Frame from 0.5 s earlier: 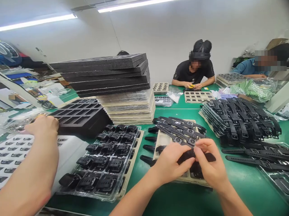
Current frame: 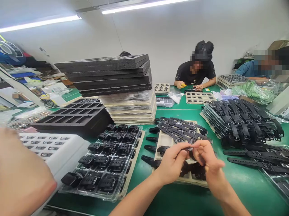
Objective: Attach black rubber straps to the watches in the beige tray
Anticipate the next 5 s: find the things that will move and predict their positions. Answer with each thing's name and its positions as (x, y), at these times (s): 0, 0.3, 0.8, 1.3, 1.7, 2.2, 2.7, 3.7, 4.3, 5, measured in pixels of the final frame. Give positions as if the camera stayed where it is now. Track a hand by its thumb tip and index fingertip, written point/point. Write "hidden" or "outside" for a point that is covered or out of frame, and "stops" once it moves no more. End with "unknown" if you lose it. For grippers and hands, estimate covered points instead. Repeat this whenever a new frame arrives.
black smartwatch with rubber strap: (191, 153) (195, 156) (197, 157) (188, 181) (170, 169) (188, 165) (184, 161) (182, 168) (187, 174) (187, 175)
left hand: (187, 152)/(192, 146) (192, 156)/(200, 150) (197, 161)/(202, 150) (191, 157)/(188, 168) (165, 132)/(173, 137) (177, 146)/(189, 147) (180, 151)/(188, 146) (180, 148)/(188, 159) (187, 151)/(195, 166) (187, 158)/(195, 174)
right hand: (211, 158)/(192, 149) (199, 145)/(196, 157) (201, 151)/(199, 146) (186, 151)/(192, 164) (207, 163)/(204, 158) (201, 157)/(192, 165) unknown

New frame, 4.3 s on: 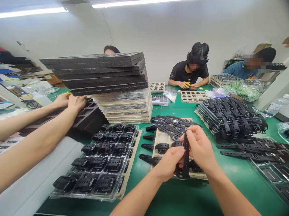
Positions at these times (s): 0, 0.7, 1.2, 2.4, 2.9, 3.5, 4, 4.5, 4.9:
black smartwatch with rubber strap: (184, 167) (185, 169) (190, 154) (182, 157) (181, 157) (187, 156) stops
left hand: (185, 146)/(191, 160) (185, 153)/(192, 168) (189, 160)/(192, 153) (181, 152)/(180, 152) (172, 144)/(171, 141) (187, 163)/(185, 148) (188, 163)/(187, 157) (187, 163)/(187, 155) (186, 160)/(188, 153)
right hand: (185, 130)/(185, 135) (186, 126)/(185, 129) (192, 147)/(186, 149) (183, 160)/(176, 146) (182, 162)/(176, 148) (191, 155)/(192, 159) (194, 158)/(191, 146) (193, 156)/(188, 157) (189, 157)/(185, 154)

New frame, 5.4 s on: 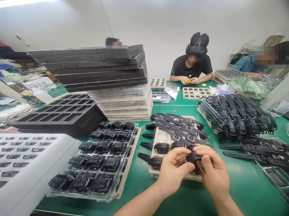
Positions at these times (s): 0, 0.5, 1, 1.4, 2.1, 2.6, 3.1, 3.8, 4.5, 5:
black smartwatch with rubber strap: (193, 158) (193, 159) (190, 157) (190, 159) (201, 162) (204, 171) (192, 175) (167, 129) (162, 136) (162, 136)
left hand: (196, 165)/(189, 155) (194, 162)/(190, 154) (191, 161)/(191, 152) (190, 162)/(189, 154) (191, 162)/(197, 160) (193, 172)/(195, 170) (180, 177)/(182, 172) (166, 191)/(174, 193) (164, 201)/(171, 205) (177, 192)/(176, 192)
right hand: (202, 156)/(196, 156) (199, 155)/(193, 154) (195, 156)/(186, 150) (195, 157)/(188, 156) (191, 157)/(193, 154) (196, 165)/(195, 160) (182, 170)/(179, 169) (161, 133)/(159, 131) (175, 139)/(179, 140) (179, 140)/(182, 139)

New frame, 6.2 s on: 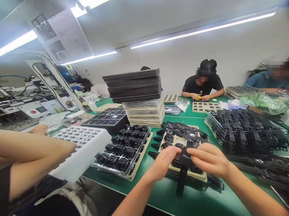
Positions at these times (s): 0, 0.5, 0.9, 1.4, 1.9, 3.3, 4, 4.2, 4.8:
black smartwatch with rubber strap: (185, 160) (173, 149) (168, 142) (180, 146) (179, 149) (177, 149) (171, 152) (173, 153) (170, 152)
left hand: (178, 149)/(184, 159) (172, 136)/(175, 144) (168, 132)/(169, 134) (178, 145)/(179, 145) (179, 152)/(181, 149) (177, 153)/(180, 146) (164, 135)/(170, 137) (165, 136)/(171, 139) (167, 140)/(174, 138)
right hand: (195, 157)/(192, 163) (191, 162)/(180, 159) unknown

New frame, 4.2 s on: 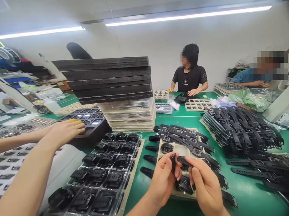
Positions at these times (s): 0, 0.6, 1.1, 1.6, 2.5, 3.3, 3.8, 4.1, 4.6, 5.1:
black smartwatch with rubber strap: (184, 183) (180, 180) (180, 179) (185, 185) (188, 205) (190, 197) (191, 173) (191, 173) (182, 179) (184, 179)
left hand: (170, 157)/(177, 156) (174, 162)/(180, 155) (181, 167)/(183, 157) (184, 170)/(190, 170) (196, 179)/(202, 192) (196, 182)/(200, 190) (187, 183)/(194, 175) (186, 180)/(193, 176) (173, 164)/(175, 170) (186, 188)/(184, 162)
right hand: (191, 170)/(184, 159) (186, 169)/(179, 161) (184, 172)/(179, 168) (190, 177)/(186, 172) (199, 153)/(197, 160) (202, 151)/(196, 150) (194, 160)/(186, 165) (192, 166)/(182, 167) (185, 183)/(178, 166) (188, 176)/(186, 176)

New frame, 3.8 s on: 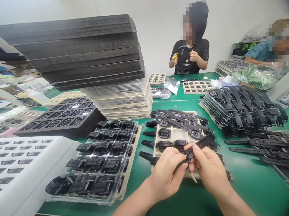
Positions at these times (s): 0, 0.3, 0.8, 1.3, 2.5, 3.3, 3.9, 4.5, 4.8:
black smartwatch with rubber strap: (189, 157) (188, 157) (179, 163) (180, 163) (188, 162) (186, 159) (185, 156) (183, 157) (190, 160)
left hand: (184, 167)/(191, 160) (183, 165)/(190, 161) (168, 149)/(171, 155) (183, 174)/(181, 147) (187, 169)/(187, 160) (186, 166)/(183, 153) (181, 159)/(184, 150) (181, 159)/(183, 153) (178, 159)/(185, 155)
right hand: (192, 144)/(183, 150) (189, 151)/(179, 151) (182, 166)/(174, 151) (185, 160)/(182, 161) (197, 160)/(189, 159) (195, 159)/(182, 148) (188, 157)/(183, 149) (187, 157)/(178, 148) (181, 161)/(180, 149)

